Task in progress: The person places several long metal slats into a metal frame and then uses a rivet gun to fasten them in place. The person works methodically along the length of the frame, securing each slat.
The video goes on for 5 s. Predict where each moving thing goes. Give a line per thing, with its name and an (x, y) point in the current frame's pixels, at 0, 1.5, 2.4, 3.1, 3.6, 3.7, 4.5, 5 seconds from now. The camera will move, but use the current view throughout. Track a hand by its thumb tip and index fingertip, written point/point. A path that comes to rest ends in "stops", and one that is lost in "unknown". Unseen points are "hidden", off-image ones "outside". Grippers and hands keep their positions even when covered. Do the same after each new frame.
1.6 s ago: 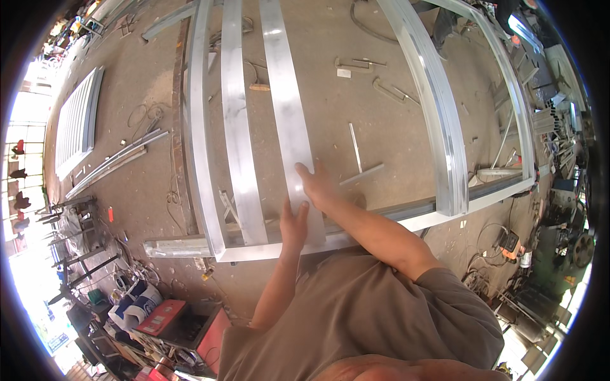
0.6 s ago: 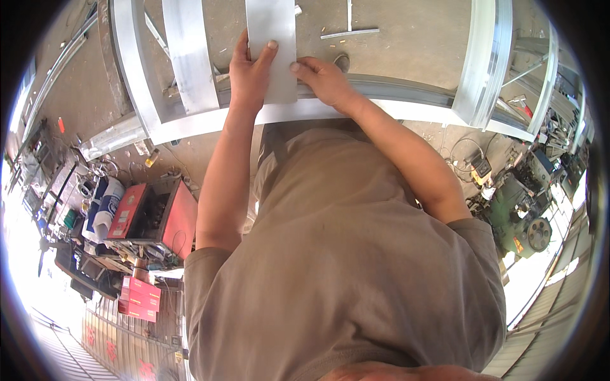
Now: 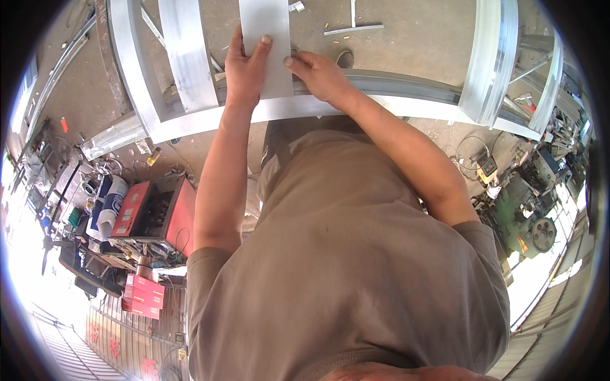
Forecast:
long silver metal slat: (265, 29) outside stops
long silver metal slat: hidden (494, 26) outside outside outside outside outside (345, 7)
left hand: (270, 37)/(248, 26) (492, 76)/(455, 37) (410, 35)/(391, 28) (372, 27)/(361, 23) (362, 9)/(351, 10) (364, 7)/(351, 6) (352, 6)/(343, 3) (345, 6)/(338, 9)
right hand: (286, 61)/(290, 63) (479, 99)/(497, 94) (406, 62)/(404, 57) (373, 58)/(372, 53) (370, 39)/(373, 39) (372, 38)/(374, 37) (362, 36)/(361, 32) (360, 42)/(355, 30)

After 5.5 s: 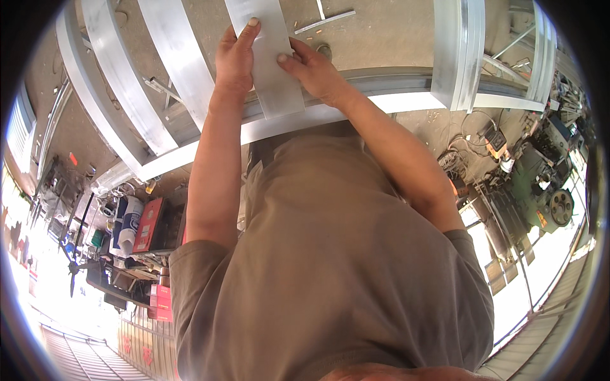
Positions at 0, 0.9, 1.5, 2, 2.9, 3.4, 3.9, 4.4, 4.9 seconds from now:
long silver metal slat: (264, 38) (262, 36) outside outside stops
left hand: (256, 21)/(255, 20) (255, 21)/(255, 22) (276, 25)/(231, 4) (448, 55)/(405, 15) (367, 34)/(356, 27) (354, 27)/(344, 22) (352, 26)/(337, 18) (350, 25)/(335, 16) (346, 22)/(331, 20)
right hand: (279, 59)/(278, 43) (276, 57)/(276, 42) (371, 56)/(382, 36) (464, 81)/(476, 69) (371, 66)/(378, 47) (365, 59)/(367, 42) (361, 58)/(365, 43) stops

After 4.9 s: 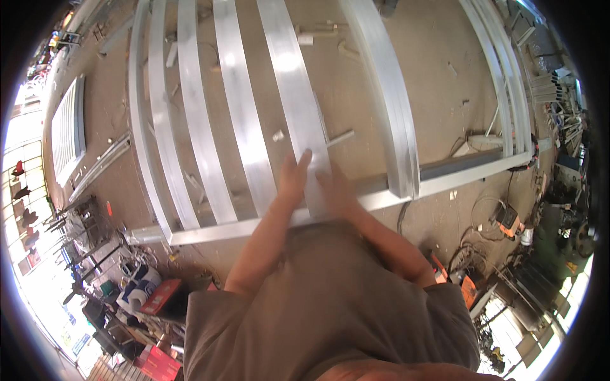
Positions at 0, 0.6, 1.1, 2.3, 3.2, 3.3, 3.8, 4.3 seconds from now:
long silver metal slat: (296, 93) (311, 153) (306, 155) (302, 131) (290, 82) stops
left hand: (306, 150)/(302, 149) (312, 183)/(310, 179) (307, 181)/(307, 179) (318, 177)/(300, 159) (367, 149)/(350, 146) (365, 149)/(350, 145) (359, 150)/(348, 146) (356, 151)/(352, 147)
right hand: (316, 176)/(323, 162) (320, 168)/(322, 161) (315, 170)/(317, 159) (350, 169)/(358, 152) (405, 167)/(414, 149) (398, 174)/(408, 153) (365, 181)/(376, 157) (365, 181)/(374, 158)

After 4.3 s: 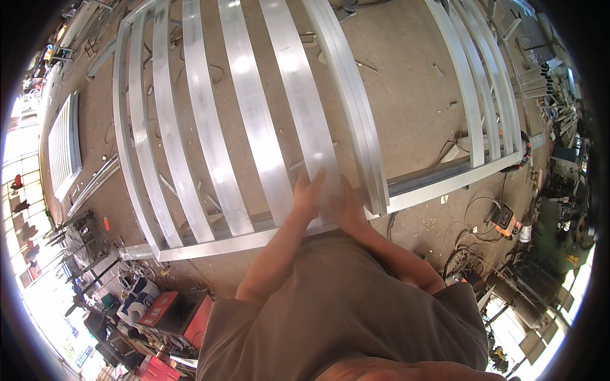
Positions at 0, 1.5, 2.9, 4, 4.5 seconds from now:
long silver metal slat: (304, 102) (306, 105) (326, 172) stops
right hand: (333, 199)/(343, 175) (331, 197)/(341, 177) (354, 227)/(353, 209) (354, 228)/(350, 217) (353, 228)/(350, 218)

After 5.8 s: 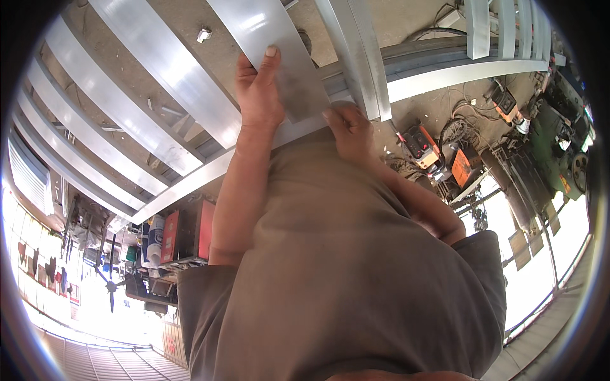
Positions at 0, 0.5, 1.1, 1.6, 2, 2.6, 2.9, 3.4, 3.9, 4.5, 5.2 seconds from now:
left hand: (274, 49)/(268, 40) (274, 46)/(269, 39) (273, 44)/(267, 39) (281, 47)/(272, 42) (300, 67)/(274, 65) (298, 65)/(273, 62) (298, 66)/(272, 62) (341, 49)/(288, 10) (355, 21)/(317, 2) (400, 24)/outside (372, 35)/(363, 14)
right hand: (327, 114)/(329, 111) (327, 110)/(331, 109) (324, 113)/(330, 112) (328, 118)/(334, 98) (330, 118)/(331, 95) (330, 116)/(329, 94) (333, 125)/(334, 104) (357, 56)/(373, 19) (414, 23)/(404, 17) (448, 14)/(432, 8) (446, 14)/(427, 7)

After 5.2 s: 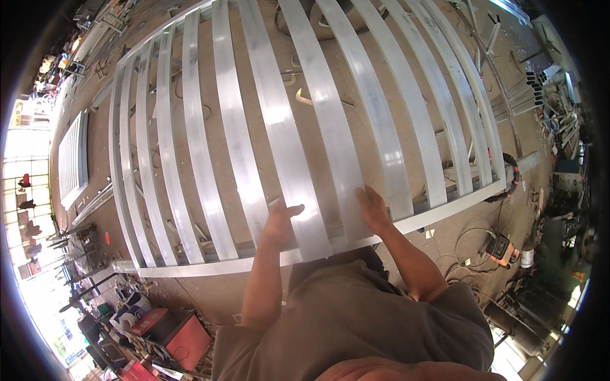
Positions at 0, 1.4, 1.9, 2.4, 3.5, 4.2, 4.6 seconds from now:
long silver metal slat: (280, 124) (288, 127) (284, 127) (294, 181) (287, 187) stops
long silver metal slat: (331, 114) (329, 118) (329, 117) (347, 174) (347, 191) stops
left hand: (304, 213)/(303, 200) (309, 193)/(300, 187) (303, 193)/(297, 188) (292, 212)/(298, 191) (293, 192)/(287, 189) stops

